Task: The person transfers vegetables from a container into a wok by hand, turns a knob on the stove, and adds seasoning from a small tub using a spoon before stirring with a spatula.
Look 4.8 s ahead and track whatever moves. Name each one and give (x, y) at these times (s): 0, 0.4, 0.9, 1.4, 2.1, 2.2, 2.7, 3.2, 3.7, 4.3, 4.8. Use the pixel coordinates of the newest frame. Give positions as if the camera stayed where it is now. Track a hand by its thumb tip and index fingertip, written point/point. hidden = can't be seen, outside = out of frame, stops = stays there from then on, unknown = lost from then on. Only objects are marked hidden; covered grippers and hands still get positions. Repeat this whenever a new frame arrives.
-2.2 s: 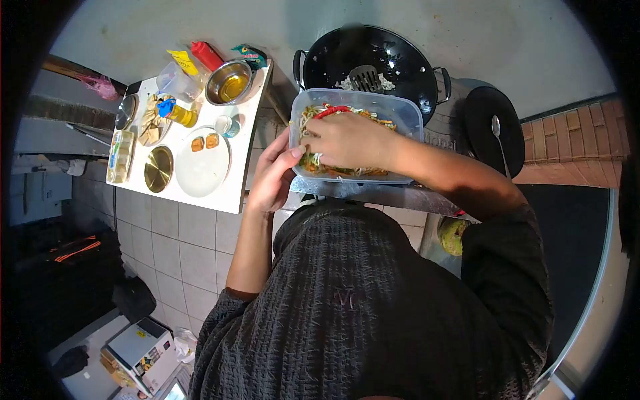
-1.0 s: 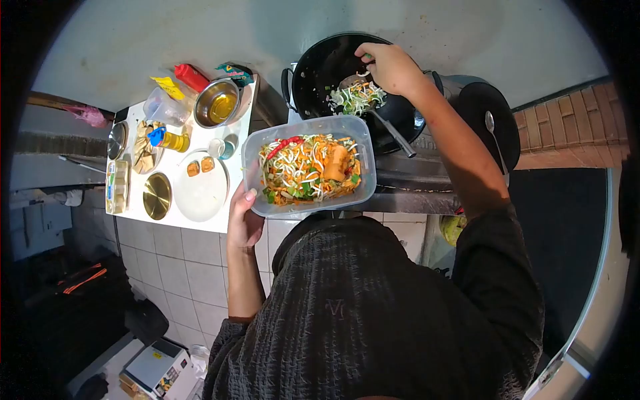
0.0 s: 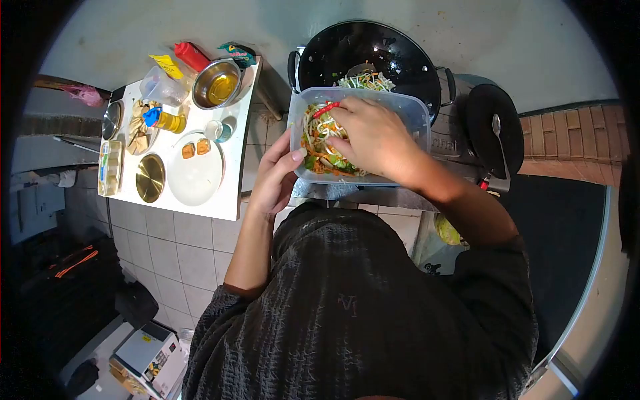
clear plastic container of shredded vegetables: (359, 137) (369, 138) (368, 137) (368, 135) (368, 146) (370, 150) (363, 138) (346, 136) (340, 133) (368, 138) (382, 163)
right hand: (335, 138)/(339, 119) (337, 116)/(341, 107) (388, 119)/(388, 104) (330, 142)/(330, 102) (338, 169)/(322, 161) (337, 171)/(324, 165) (331, 153)/(323, 140) (377, 55)/(375, 43) (401, 50)/(391, 38) (375, 162)/(355, 131) (372, 190)/(358, 182)

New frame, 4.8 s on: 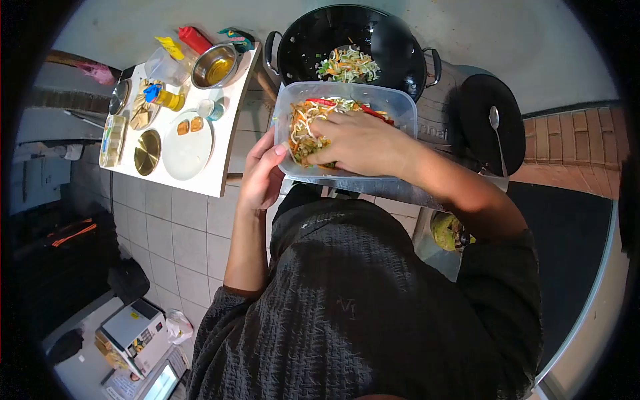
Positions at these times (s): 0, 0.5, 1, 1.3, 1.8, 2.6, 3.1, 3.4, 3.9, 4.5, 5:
clear plastic container of shredded vegetables: (345, 134) (325, 115) (316, 94) (315, 96) (315, 95) (316, 97) (315, 92) (316, 93) (319, 91) (317, 78) (308, 82)
left hand: (283, 143)/(289, 118) (256, 127)/(268, 104) (247, 98)/(268, 83) (245, 97)/(267, 84) (251, 98)/(266, 83) (255, 102)/(268, 84) (253, 99)/(267, 83) (250, 98)/(268, 85) (253, 94)/(271, 81) (260, 86)/(272, 69) (252, 87)/(269, 71)
right hand: (332, 161)/(318, 152) (306, 123)/(298, 118) (346, 15)/(344, 15) (376, 33)/(379, 24) (324, 35)/(323, 22) (294, 102)/(284, 91) (300, 57)/(300, 51) (385, 25)/(386, 16) (398, 30)/(394, 19) (296, 74)/(318, 65) (299, 74)/(316, 69)

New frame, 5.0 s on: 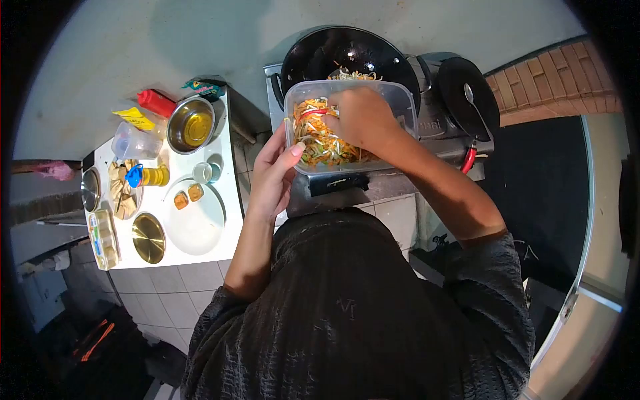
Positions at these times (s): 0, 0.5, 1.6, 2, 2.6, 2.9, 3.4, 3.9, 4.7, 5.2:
clear plastic container of shredded vegetables: (350, 125) (348, 124) (352, 139) (378, 140) (363, 128) (353, 124) (341, 127) (348, 123) (341, 120) (352, 118)
left hand: (299, 144)/(294, 119) (289, 137)/(294, 114) (305, 173)/(289, 145) (333, 167)/(315, 141) (316, 153)/(306, 127) (301, 143)/(293, 117) (285, 140)/(287, 117) (290, 134)/(293, 113) (298, 161)/(280, 138) (313, 154)/(290, 133)
right hand: (327, 116)/(338, 106) (370, 74)/(372, 73) (386, 112)/(378, 95) (366, 145)/(364, 117) (354, 129)/(350, 108) (351, 135)/(338, 112) (349, 151)/(328, 131) (360, 138)/(355, 131) (395, 57)/(388, 46) (365, 134)/(342, 127)

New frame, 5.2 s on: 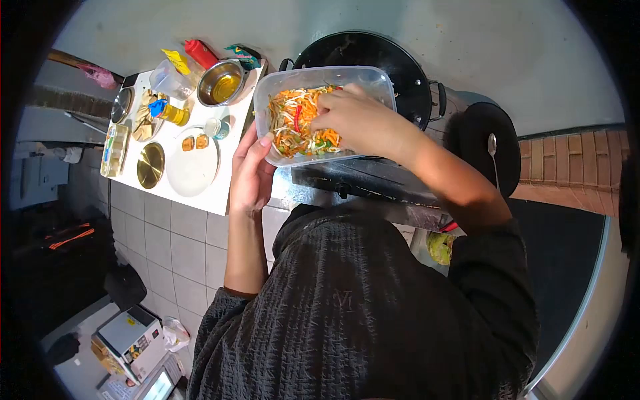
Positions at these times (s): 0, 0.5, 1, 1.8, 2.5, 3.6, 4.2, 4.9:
clear plastic container of shredded vegetables: (324, 115) (324, 120) (321, 118) (318, 113) (316, 114) (296, 121) (314, 119) (297, 117)
left hand: (266, 133)/(268, 112) (261, 129)/(272, 109) (257, 125)/(272, 107) (255, 121)/(270, 104) (250, 124)/(268, 106) (230, 134)/(246, 113) (250, 127)/(267, 106) (233, 118)/(256, 100)
right hand: (339, 136)/(316, 121) (329, 149)/(314, 143) (333, 143)/(319, 131) (334, 106)/(325, 99) (362, 42)/(354, 37) (328, 98)/(323, 77) (322, 143)/(310, 115) (320, 138)/(314, 121)

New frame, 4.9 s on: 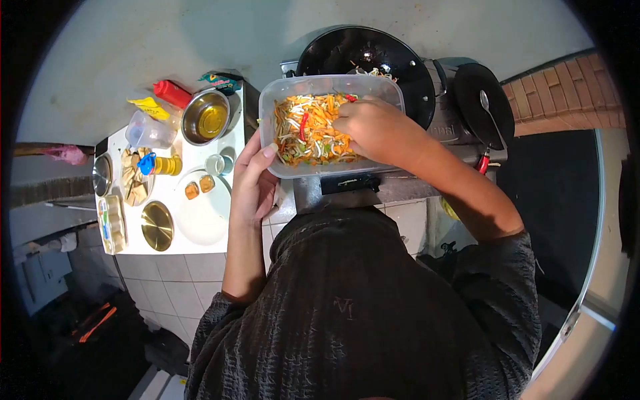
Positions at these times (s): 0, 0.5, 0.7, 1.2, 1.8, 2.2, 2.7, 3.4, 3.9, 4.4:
clear plastic container of shredded vegetables: (332, 125) (337, 131) (337, 131) (342, 133) (367, 132) (376, 132) (378, 133) (378, 135) (372, 129) (366, 120)
left hand: (268, 144)/(274, 119) (272, 141)/(281, 119) (274, 142)/(282, 119) (277, 144)/(284, 120) (312, 152)/(306, 124) (324, 156)/(313, 128) (331, 163)/(316, 139) (332, 162)/(315, 135) (325, 154)/(309, 126) (314, 142)/(302, 117)
right hand: (354, 140)/(343, 125) (365, 122)/(362, 117) (388, 81)/(382, 70) (410, 58)/(411, 46) (388, 113)/(378, 105) (393, 115)/(388, 114) (418, 48)/(414, 40) (345, 139)/(339, 123) (340, 126)/(340, 118) (342, 116)/(342, 109)

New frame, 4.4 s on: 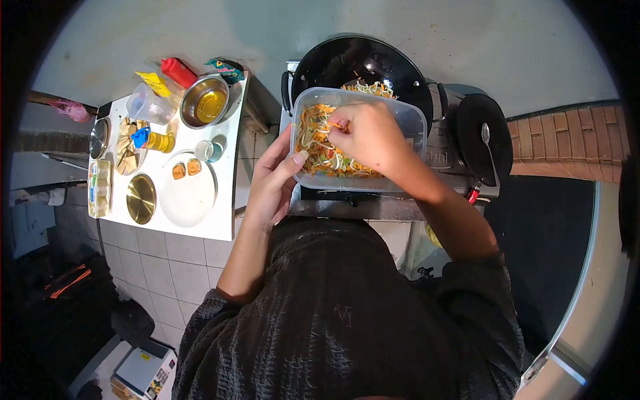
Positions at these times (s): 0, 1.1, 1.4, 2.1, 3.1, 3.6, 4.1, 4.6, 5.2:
clear plastic container of shredded vegetables: (359, 140) (363, 147) (370, 145) (375, 140) (360, 132) (351, 131) (354, 137) (360, 142) (363, 146)
left hand: (302, 153)/(297, 124) (301, 156)/(303, 127) (310, 154)/(311, 127) (316, 150)/(317, 123) (296, 149)/(297, 121) (287, 149)/(288, 120) (293, 152)/(294, 124) (298, 153)/(300, 124) (301, 159)/(300, 131)
right hand: (336, 131)/(338, 123) (357, 164)/(344, 154) (362, 163)/(348, 159) (372, 149)/(378, 141) (443, 73)/(449, 65) (417, 87)/(419, 77) (344, 151)/(349, 136) (354, 148)/(356, 142) (437, 88)/(438, 74)

